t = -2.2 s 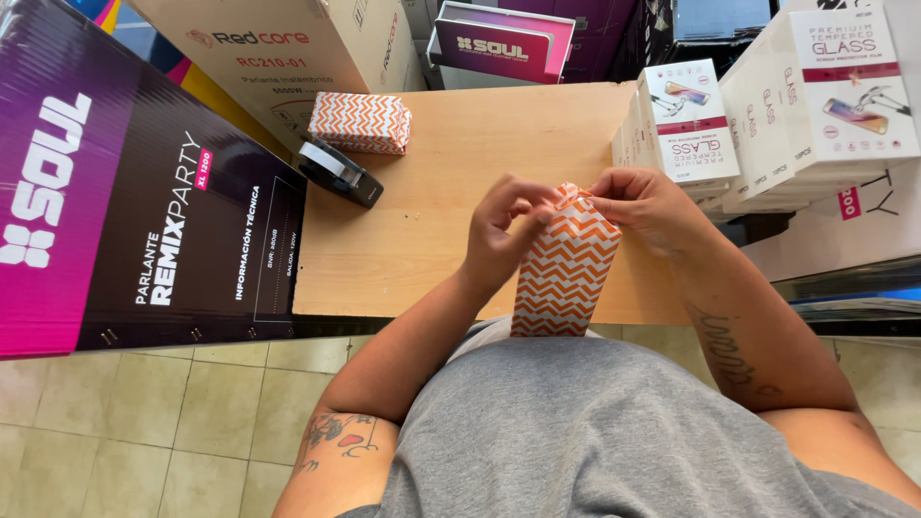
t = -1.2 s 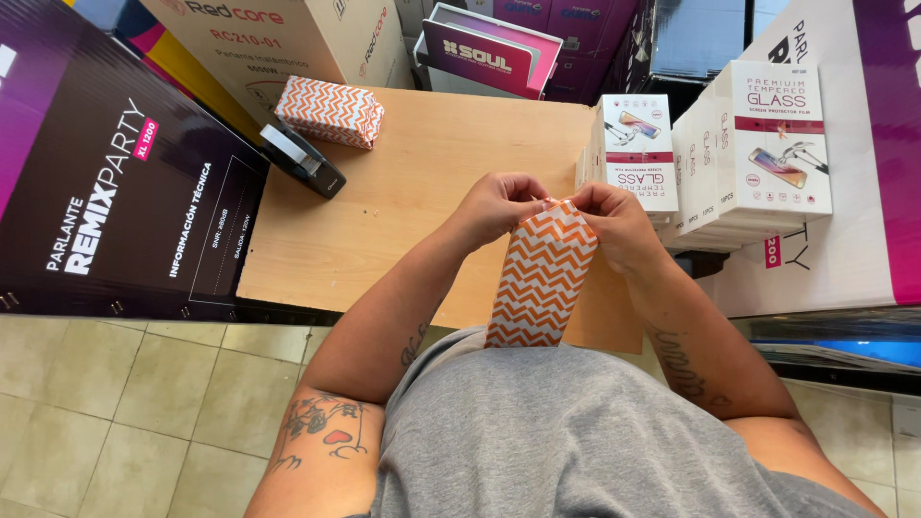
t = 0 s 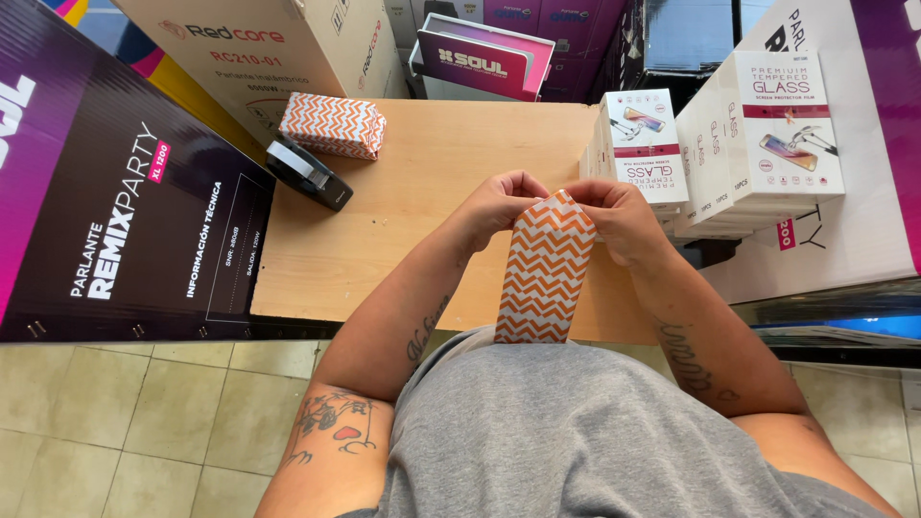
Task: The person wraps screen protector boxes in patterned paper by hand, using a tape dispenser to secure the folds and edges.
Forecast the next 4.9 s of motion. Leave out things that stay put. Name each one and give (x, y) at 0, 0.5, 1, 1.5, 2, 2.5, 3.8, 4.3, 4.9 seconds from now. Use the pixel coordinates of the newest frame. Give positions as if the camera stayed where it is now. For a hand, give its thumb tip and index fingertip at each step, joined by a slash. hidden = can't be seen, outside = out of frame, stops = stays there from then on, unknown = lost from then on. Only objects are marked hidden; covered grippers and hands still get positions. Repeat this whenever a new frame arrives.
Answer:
left hand: (550, 206)/(545, 196) (545, 236)/(548, 202) (537, 221)/(528, 223) (526, 219)/(506, 197) (523, 203)/(515, 203) (524, 201)/(513, 202) (536, 194)/(535, 181) (534, 197)/(533, 190) (537, 201)/(535, 191)
right hand: (561, 207)/(559, 199) (561, 211)/(562, 189) (552, 229)/(553, 200) (557, 219)/(567, 210) (551, 208)/(533, 200) (552, 211)/(529, 194) (548, 204)/(546, 180) (552, 193)/(546, 181) (540, 207)/(536, 192)

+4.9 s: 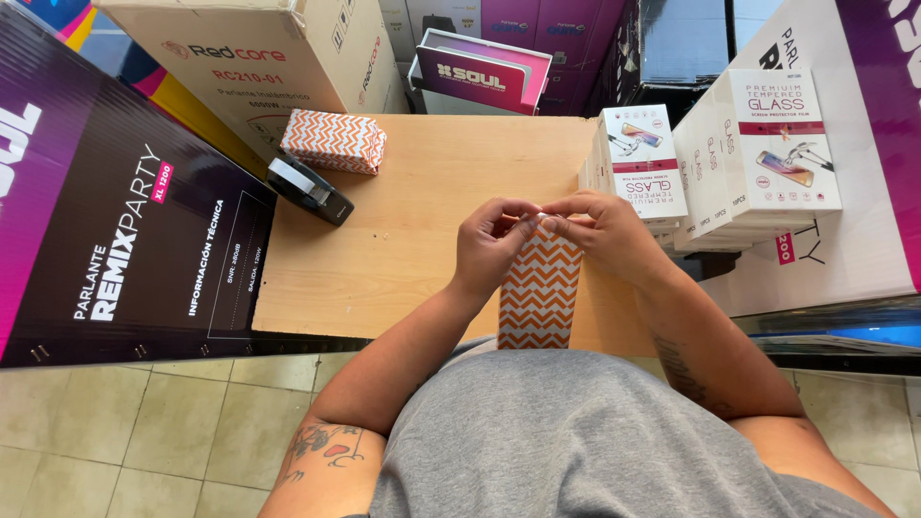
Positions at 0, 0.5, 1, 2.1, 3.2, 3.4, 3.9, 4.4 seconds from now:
flat box wrapped in orange chevron paper: (540, 283) (543, 286) (551, 287) (555, 262) (522, 261) (489, 262) (372, 310) (274, 336)
left hand: (539, 217)/(537, 208) (543, 222)/(537, 209) (557, 244)/(552, 215) (547, 261)/(559, 247) (499, 285)/(517, 274) (466, 288)/(477, 274) (365, 337)/(367, 320) (273, 366)/(270, 348)
right hand: (541, 223)/(537, 208) (546, 225)/(545, 228) (566, 217)/(567, 227) (568, 225)/(576, 222) (538, 252)/(523, 243) (520, 243)/(505, 226) (402, 235)/(401, 232) (342, 191)/(343, 183)

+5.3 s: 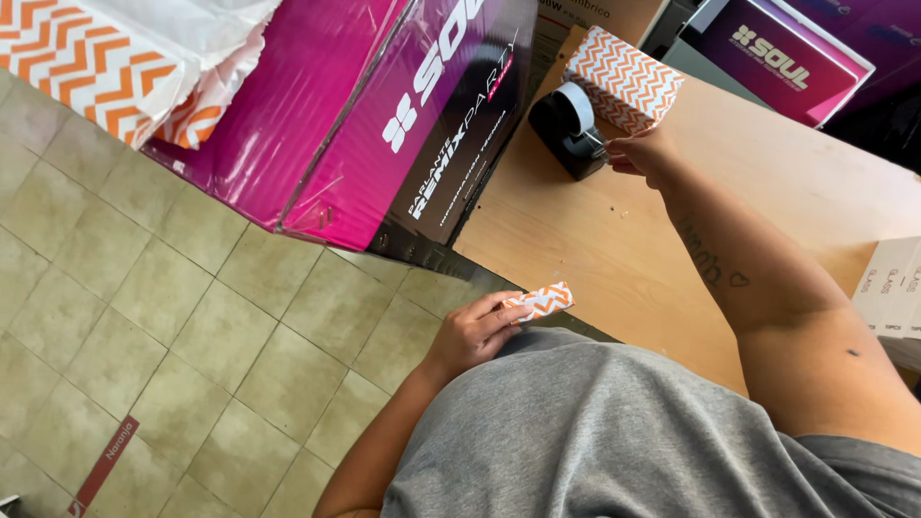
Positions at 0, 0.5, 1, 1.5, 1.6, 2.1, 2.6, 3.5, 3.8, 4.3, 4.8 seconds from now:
flat box wrapped in orange chevron paper: (540, 302) (546, 271) (535, 261) (535, 262) (534, 262) (526, 256) (524, 256) (552, 261) (635, 270) (868, 334) outside
piece of clear tape: (599, 145) (601, 150) (597, 152) (601, 157) (601, 158) (603, 152) (601, 157) (611, 181) (687, 227) (904, 340) hidden
left hand: (520, 324)/(530, 308) (524, 294)/(537, 279) (513, 284)/(525, 268) (510, 283)/(524, 269) (509, 282)/(523, 268) (501, 276)/(514, 263) (499, 274)/(512, 260) (526, 278)/(543, 264) (601, 283)/(622, 271) (812, 340)/(853, 342) (913, 402)/outside
right hand: (601, 142)/(612, 148) (602, 151)/(610, 159) (599, 152)/(603, 163) (613, 167)/(602, 162) (613, 162)/(602, 162) (606, 147)/(608, 157) (604, 154)/(606, 158) (613, 183)/(610, 188) (691, 228)/(694, 219) (904, 360)/(900, 349) outside

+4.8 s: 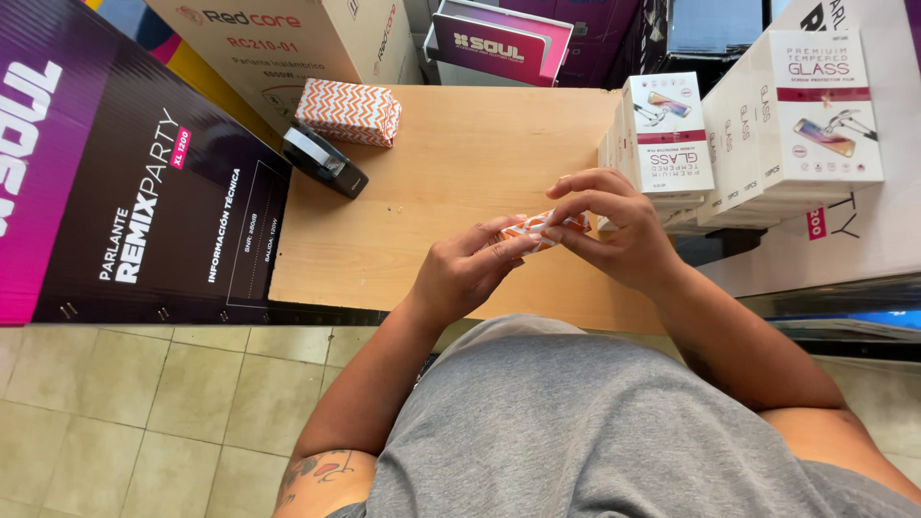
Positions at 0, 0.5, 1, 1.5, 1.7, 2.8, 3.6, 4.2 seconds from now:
flat box wrapped in orange chevron paper: (541, 229) (557, 235) (546, 251) (545, 265) (546, 267) (529, 266) (529, 261) (532, 247)
left hand: (520, 253)/(537, 239) (544, 265)/(561, 252) (536, 273)/(552, 257) (535, 282)/(553, 271) (533, 286)/(552, 274) (521, 288)/(526, 270) (451, 264)/(448, 239) (488, 261)/(462, 217)
right hand: (545, 231)/(551, 219) (562, 235)/(567, 223) (555, 241)/(551, 231) (552, 253)/(538, 245) (556, 260)/(541, 250) (548, 299)/(549, 234) (586, 275)/(578, 240) (584, 271)/(581, 245)

